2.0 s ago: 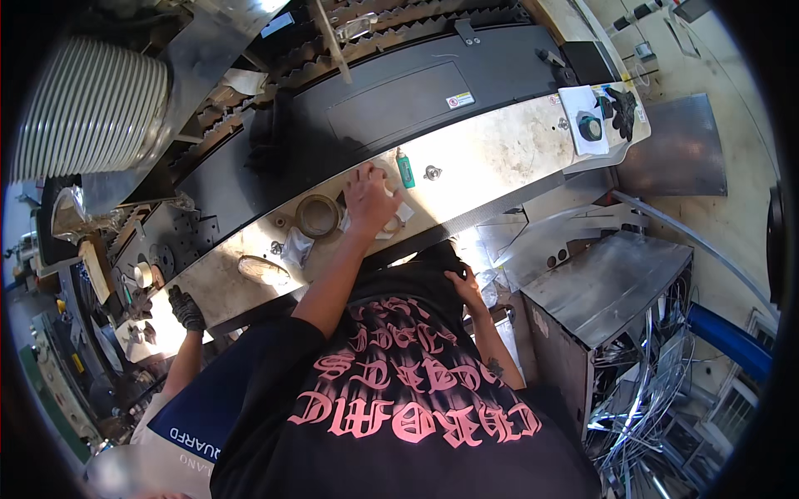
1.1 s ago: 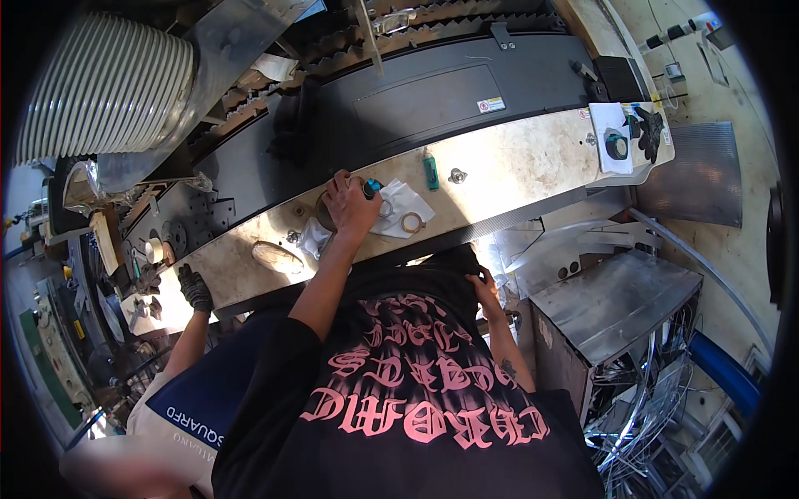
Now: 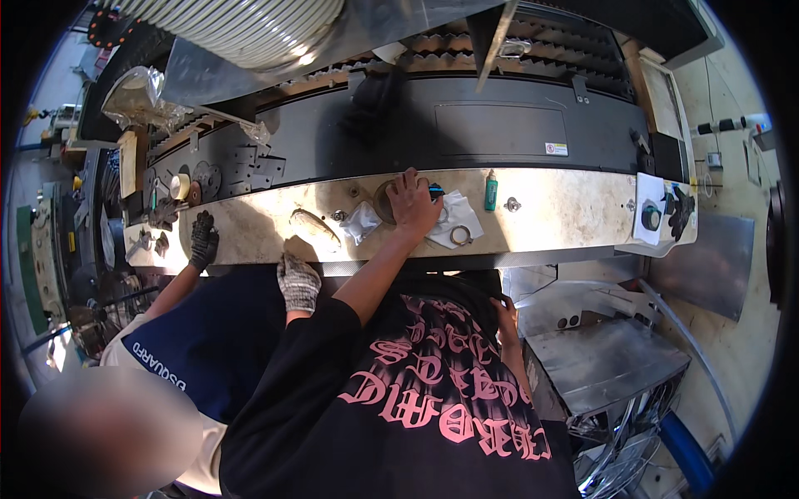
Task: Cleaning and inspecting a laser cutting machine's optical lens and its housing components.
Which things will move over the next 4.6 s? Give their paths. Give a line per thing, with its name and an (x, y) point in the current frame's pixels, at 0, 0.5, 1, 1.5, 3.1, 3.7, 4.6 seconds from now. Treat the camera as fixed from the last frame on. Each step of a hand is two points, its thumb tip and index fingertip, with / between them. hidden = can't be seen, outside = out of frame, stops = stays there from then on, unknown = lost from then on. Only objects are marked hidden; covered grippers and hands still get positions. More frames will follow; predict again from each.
white paper wrapper: (362, 222) (366, 219) (355, 247) (430, 312) (506, 265) (429, 265) (425, 261)
clear plastic sleeve with lens: hidden hidden hidden hidden hidden (558, 200) (513, 238)
left hand: (438, 199)/(425, 184) (367, 235)/(358, 219) (359, 246)/(361, 232) (426, 293)/(418, 272) (503, 275)/(494, 231) (425, 266)/(412, 252) (497, 239)/(499, 216)
right hand: (491, 300)/(496, 293) (505, 307)/(510, 303) (403, 272)/(404, 258) (453, 286)/(454, 279) (525, 245)/(520, 238) (563, 200)/(555, 198) (536, 236)/(536, 223)

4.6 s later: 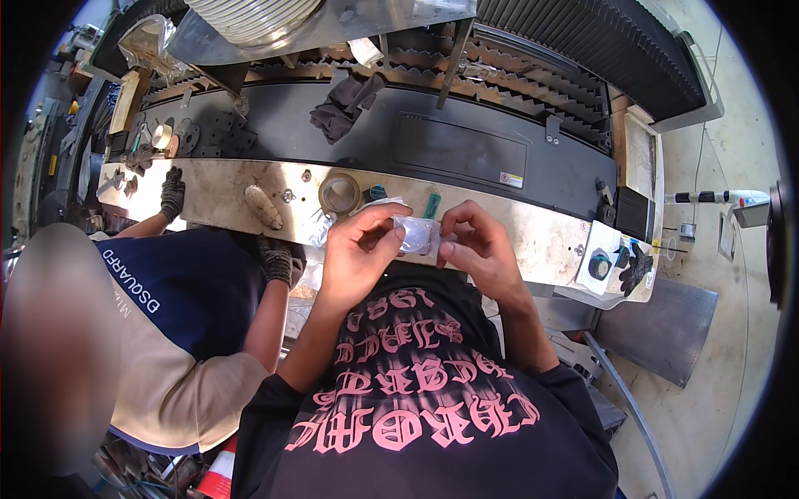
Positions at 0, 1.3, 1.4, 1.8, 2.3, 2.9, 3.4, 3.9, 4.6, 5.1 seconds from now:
clear plastic sleeve with lens: (418, 236) (430, 222) (430, 228) (429, 227) (424, 224) (435, 230) (445, 238) (445, 244) (393, 245) (401, 263)
left hand: (404, 234)/(410, 213) (395, 229)/(396, 210) (411, 232)/(406, 210) (421, 230)/(423, 212) (419, 230)/(417, 206) (404, 215)/(401, 205) (399, 218)/(396, 208) (384, 219)/(392, 215) (362, 227)/(386, 225) (385, 258)/(400, 252)
right hand: (442, 238)/(444, 226) (467, 198)/(461, 219) (469, 193)/(467, 217) (455, 200)/(457, 214) (462, 213)/(459, 213) (477, 227)/(470, 230) (476, 215)/(467, 218) (481, 219)/(476, 220) (418, 243)/(412, 227) (428, 260)/(416, 250)

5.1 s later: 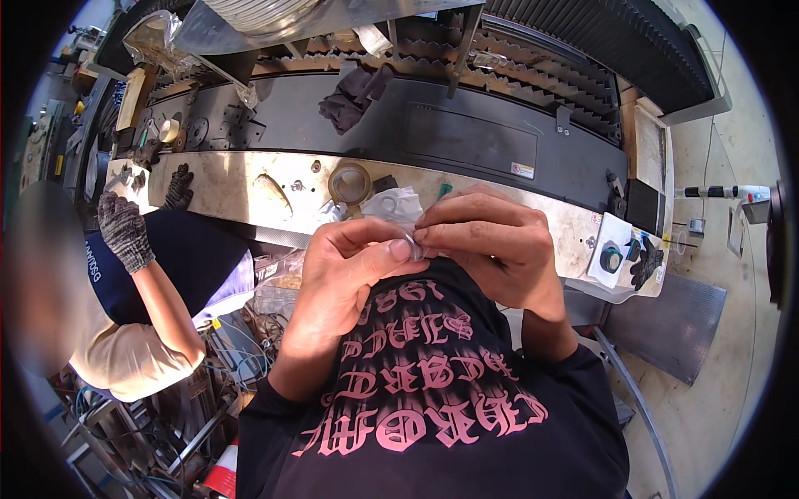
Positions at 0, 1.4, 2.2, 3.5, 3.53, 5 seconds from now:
clear plastic sleeve with lens: (413, 246) (428, 245) (406, 250) (400, 221) (400, 221) (396, 228)
left hand: (396, 240)/(413, 235) (425, 250)/(419, 243) (394, 253)/(398, 241) (403, 265)/(401, 241) (403, 266)/(401, 242) (399, 274)/(393, 250)
right hand: (441, 244)/(429, 232) (447, 250)/(439, 237) (418, 234)/(422, 215) (420, 237)/(427, 225) (420, 238)/(428, 225) (417, 247)/(421, 234)

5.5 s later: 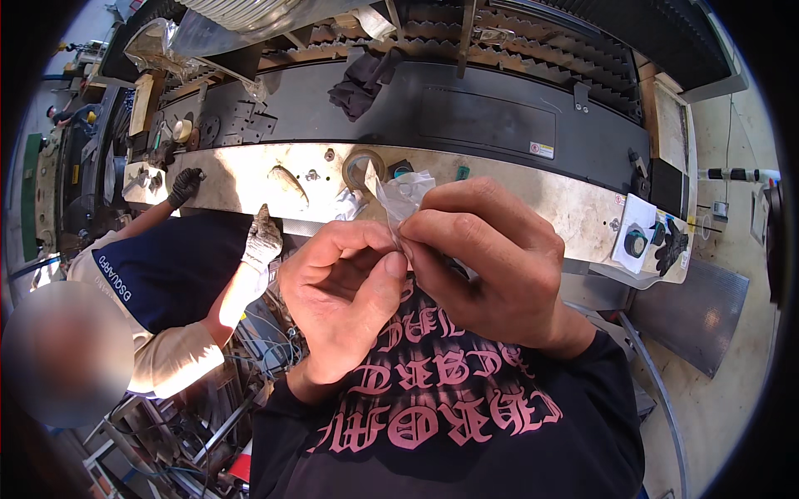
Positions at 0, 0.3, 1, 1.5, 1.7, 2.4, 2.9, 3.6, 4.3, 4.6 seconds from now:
clear plastic sleeve with lens: (391, 215) (390, 212) (385, 204) (392, 198) (410, 200) (442, 191) (446, 199) (440, 193) (456, 182) (448, 181)
left hand: (395, 259)/(387, 238) (393, 254)/(385, 235) (393, 249)/(387, 233) (404, 231)/(400, 221) (406, 228)/(406, 215) (396, 214)/(405, 209) (387, 202)/(399, 208) (382, 202)/(394, 209) (408, 188)/(418, 179) (409, 182)/(415, 186)

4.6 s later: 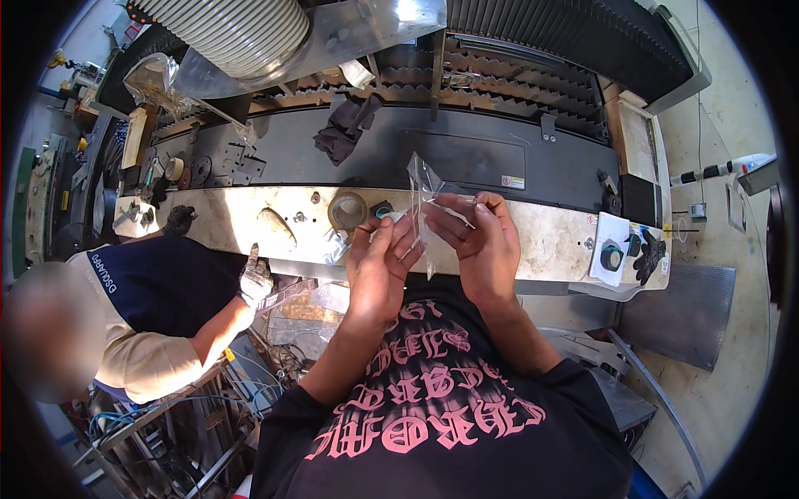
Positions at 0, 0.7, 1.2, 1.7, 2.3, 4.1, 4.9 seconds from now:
clear plastic sleeve with lens: (422, 213) (429, 203) (438, 213) (438, 213) (437, 219) (485, 242) (485, 239)
left hand: (388, 216)/(393, 220) (414, 212)/(408, 214) (391, 206)/(395, 204) (379, 204)/(395, 199) (377, 210)/(393, 199) (390, 266)/(385, 264) (381, 267)/(375, 266)
right hand: (481, 208)/(474, 198) (462, 212)/(448, 196) (476, 210)/(464, 205) (482, 209)/(471, 205) (485, 209)/(472, 206) (502, 233)/(493, 229) (433, 256)/(441, 245)

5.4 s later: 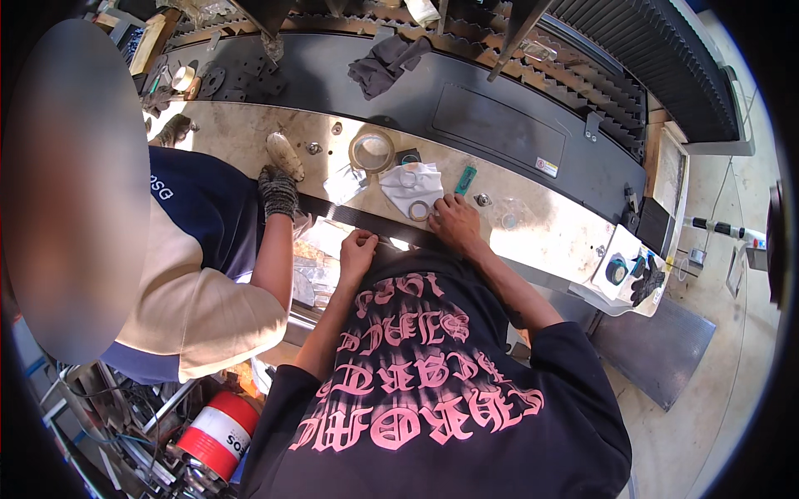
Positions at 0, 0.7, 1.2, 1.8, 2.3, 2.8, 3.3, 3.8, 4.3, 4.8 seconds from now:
metal ring with yellow seal: (418, 211) (425, 210) (359, 180) (345, 157) (390, 186) (409, 125) (438, 197) (434, 202) stops
left hand: (375, 235)/(372, 236) (385, 226)/(382, 226) (387, 226)/(383, 226) (361, 243)/(354, 243) (364, 252)/(355, 251) (367, 255)/(361, 255) (394, 238)/(387, 238) (409, 228)/(404, 221) (429, 229)/(421, 222) (482, 226)/(481, 236)
right hand: (432, 218)/(440, 209) (434, 218)/(439, 209) (402, 196)/(409, 172) (412, 193)/(423, 135) (450, 216)/(516, 168) (455, 152)/(476, 128) (443, 206)/(451, 202) (422, 222)/(432, 220) (509, 247)/(517, 244) (512, 233)/(515, 234)

